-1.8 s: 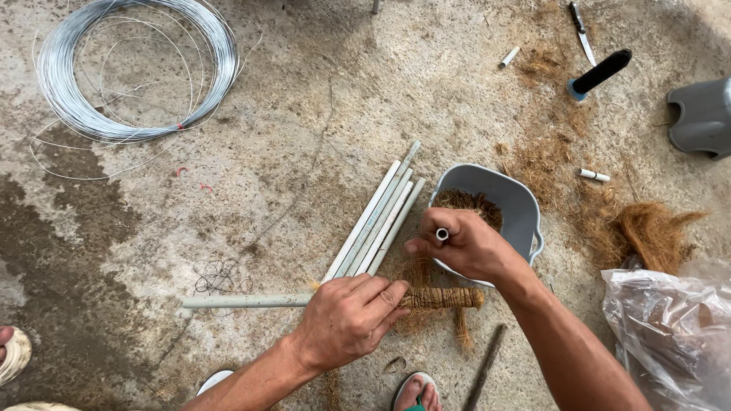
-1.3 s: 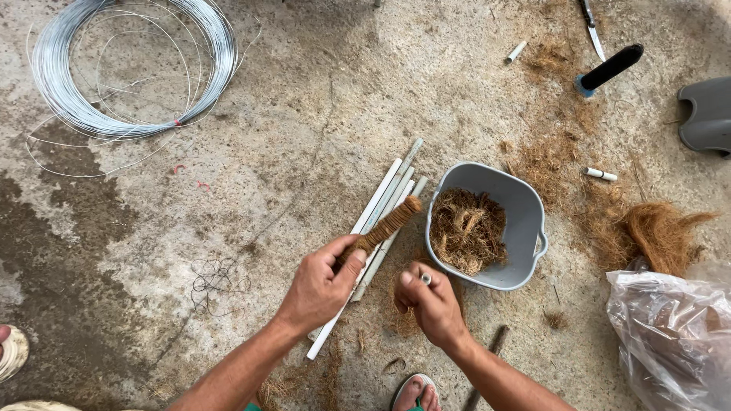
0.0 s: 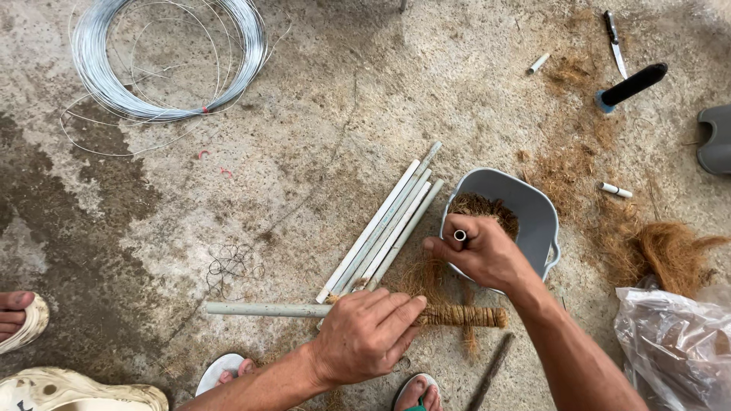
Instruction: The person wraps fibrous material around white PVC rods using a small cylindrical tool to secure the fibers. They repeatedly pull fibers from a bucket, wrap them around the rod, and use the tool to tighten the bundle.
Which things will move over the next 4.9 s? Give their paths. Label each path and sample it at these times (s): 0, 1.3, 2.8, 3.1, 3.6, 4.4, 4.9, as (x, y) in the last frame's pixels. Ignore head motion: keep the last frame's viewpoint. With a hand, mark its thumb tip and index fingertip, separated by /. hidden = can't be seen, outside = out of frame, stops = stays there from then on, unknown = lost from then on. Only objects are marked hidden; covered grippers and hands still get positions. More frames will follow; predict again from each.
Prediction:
grey PVC rod wrapped with brown fiber: (354, 312) (329, 291) (352, 248) (339, 283) (350, 291) (366, 259) (374, 258)
short white tube spool with black thread: (460, 236) (420, 340) (406, 345) (421, 305) (444, 245) (427, 270) (454, 259)
left hand: (415, 329)/(417, 302) (387, 278)/(386, 273) (367, 252)/(366, 239) (378, 278)/(378, 261) (395, 302)/(404, 288) (387, 253)/(381, 241) (392, 257)/(379, 218)
right hand: (429, 247)/(458, 255) (415, 305)/(425, 311) (398, 325)/(412, 332) (401, 317)/(413, 322) (420, 258)/(444, 262) (395, 254)/(405, 238) (415, 247)/(412, 258)

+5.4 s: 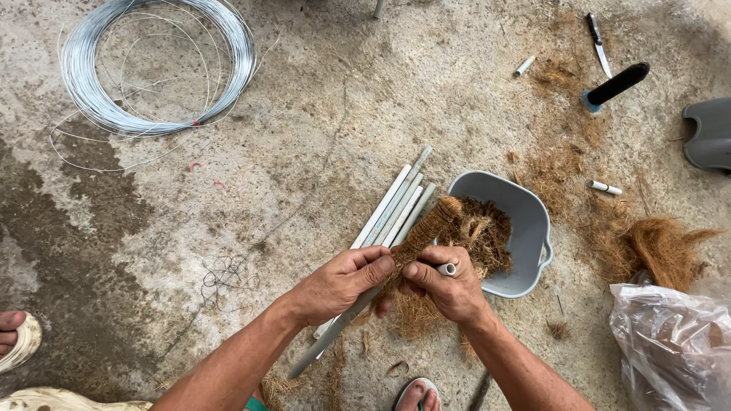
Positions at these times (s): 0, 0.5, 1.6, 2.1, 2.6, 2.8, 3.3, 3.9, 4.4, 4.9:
grey PVC rod wrapped with brown fiber: (380, 283) (361, 275) (337, 299) (358, 309) (363, 265) (354, 254) (328, 278) (364, 304) (363, 249) (371, 257)
short white tube spool with black thread: (447, 269) (438, 265) (420, 316) (445, 255) (427, 291) (420, 312) (433, 274) (449, 228) (465, 252) (440, 247)
left hand: (388, 264)/(407, 275) (370, 245)/(378, 253) (398, 285)/(388, 291) (405, 322)/(400, 324) (373, 262)/(370, 263) (366, 252)/(363, 255) (363, 259)/(364, 264) (406, 304)/(405, 303) (376, 239)/(368, 231) (390, 260)/(378, 241)
right hand: (411, 268)/(409, 278) (418, 256)/(427, 279) (422, 292)/(428, 300) (421, 285)/(450, 278) (402, 295)/(418, 309) (397, 310)/(418, 324) (408, 318)/(418, 321) (420, 241)/(447, 248) (419, 241)/(443, 262) (402, 243)/(406, 257)

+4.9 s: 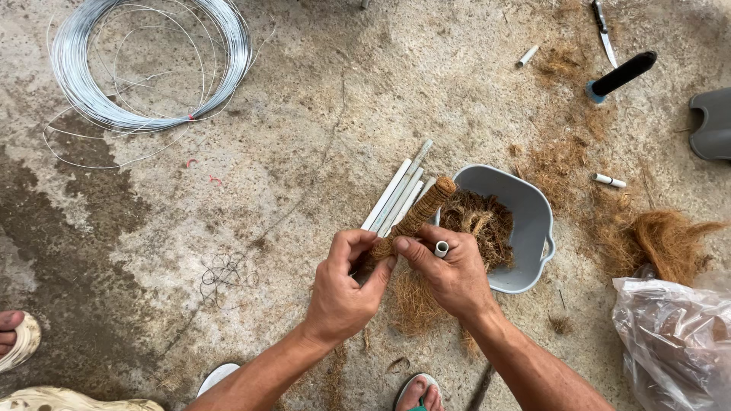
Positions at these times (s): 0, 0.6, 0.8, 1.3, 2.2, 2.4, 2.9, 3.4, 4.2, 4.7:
grey PVC rod wrapped with brown fiber: (370, 259) (375, 274) (366, 272) (366, 266) (347, 296) (348, 307) (370, 312) (341, 250) (345, 302) (366, 301)
short white tube spool with black thread: (441, 249) (444, 254) (451, 255) (425, 327) (417, 345) (429, 302) (451, 232) (421, 288) (424, 304) (447, 230)
left hand: (389, 262)/(377, 242) (381, 255)/(394, 256) (371, 248)/(381, 247) (379, 254)/(382, 243) (394, 288)/(390, 276) (407, 308)/(404, 294) (416, 329)/(413, 313) (351, 236)/(353, 230) (392, 301)/(389, 293) (405, 307)/(402, 296)
right hand: (402, 245)/(406, 258) (405, 247)/(413, 267) (422, 241)/(416, 238) (393, 296)/(416, 316) (423, 315)/(425, 316) (432, 278)/(432, 280) (426, 253)/(455, 255) (399, 285)/(413, 299) (419, 271)/(426, 280) (421, 241)/(441, 250)

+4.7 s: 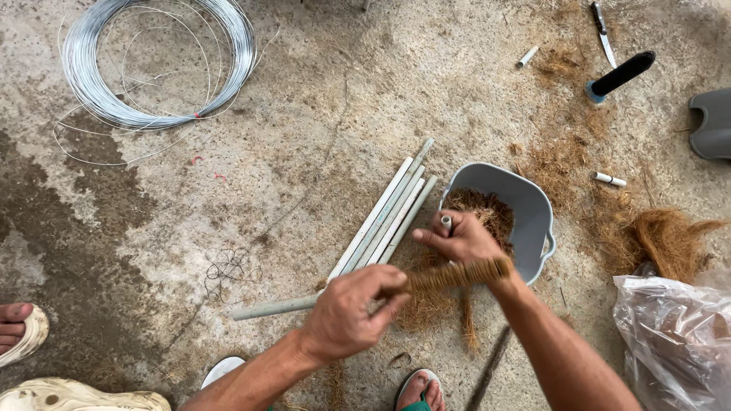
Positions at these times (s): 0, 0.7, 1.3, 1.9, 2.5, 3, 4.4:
grey PVC rod wrapped with brown fiber: (368, 291) (334, 248) (345, 294) (353, 251) (365, 264) (377, 271) (367, 261)
short white tube spool with black thread: (447, 224) (396, 342) (433, 256) (461, 248) (428, 230) (432, 227) (435, 293)
left hand: (405, 297)/(403, 286) (355, 242)/(350, 231) (407, 301)/(401, 292) (355, 218)/(356, 210) (361, 242)/(369, 239) (356, 243)/(373, 236) (378, 251)/(379, 243)
right hand: (421, 234)/(441, 243) (372, 332)/(402, 343) (428, 243)/(433, 251) (417, 241)/(444, 261) (390, 233)/(397, 208) (394, 230)/(396, 243) (402, 281)/(417, 293)

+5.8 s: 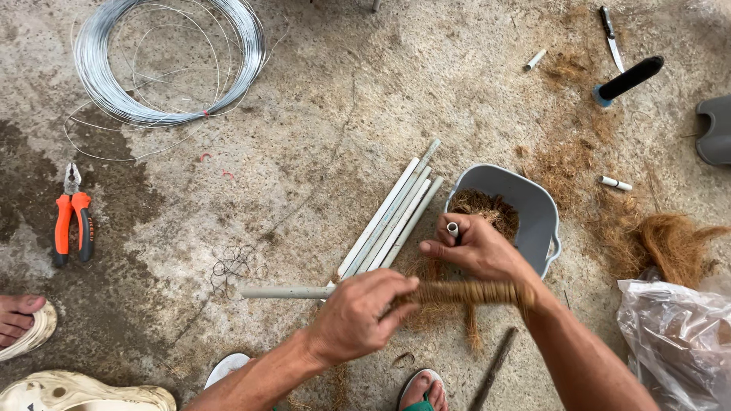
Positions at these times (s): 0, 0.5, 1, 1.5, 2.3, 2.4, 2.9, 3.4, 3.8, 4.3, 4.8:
grey PVC rod wrapped with brown fiber: (383, 293) (360, 258) (383, 277) (382, 285) (363, 263) (363, 263) (362, 270) (358, 270) (355, 268) (357, 268) (353, 256)
short white tube spool with black thread: (452, 231) (452, 263) (435, 235) (421, 240) (408, 243) (407, 240) (404, 239) (389, 249) (382, 252) (377, 266) (399, 266)
left hand: (418, 307)/(415, 287) (359, 237)/(365, 231) (373, 257)/(386, 251) (385, 265)/(385, 227) (378, 265)/(378, 226) (377, 266)/(379, 228) (380, 269)/(388, 235) (374, 268)/(382, 234) (375, 269)/(375, 230) (368, 264)/(369, 224) (361, 249)/(349, 213)
right hand: (424, 247)/(453, 251) (433, 264)/(447, 283) (426, 232)/(434, 253) (414, 238)/(404, 254) (417, 245)/(415, 236) (416, 246)/(414, 235) (407, 245)/(405, 230) (387, 256)/(383, 242) (378, 271)/(383, 240) (380, 280)/(390, 237) (406, 275)/(390, 257)

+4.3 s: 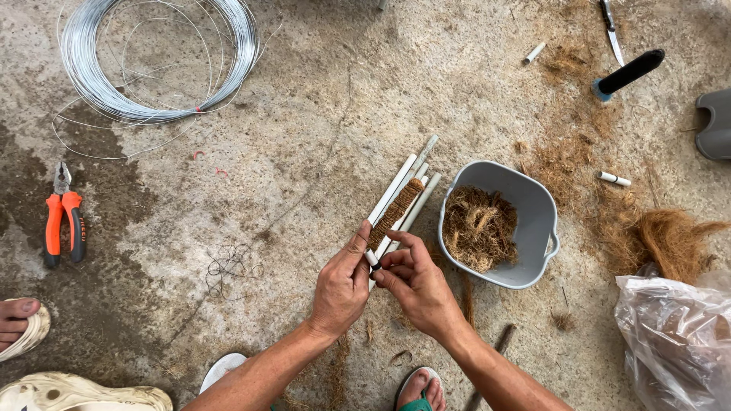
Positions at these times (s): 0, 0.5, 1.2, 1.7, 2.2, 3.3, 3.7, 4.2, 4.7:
grey PVC rod wrapped with brown fiber: (355, 266) (351, 254) (353, 277) (348, 278) (342, 278) (299, 277) (296, 278) (301, 279) (290, 290)
short white tube spool with black thread: (375, 264) (398, 264) (446, 285) (414, 268) (376, 278) (351, 194) (340, 200) (349, 194) (349, 194)
left hand: (367, 262)/(366, 222) (359, 247)/(346, 210) (354, 242)/(363, 231) (346, 244)/(356, 233) (353, 246)/(357, 242) (293, 245)/(297, 241) (287, 244)/(287, 244) (291, 250)/(272, 239) (352, 292)/(351, 273)
right hand: (378, 278)/(389, 234) (405, 272)/(388, 255) (413, 271)/(433, 293) (394, 266)/(393, 261) (359, 275)/(368, 298) (348, 202)/(348, 188) (337, 211)/(342, 189) (371, 227)/(376, 210) (416, 301)/(440, 270)

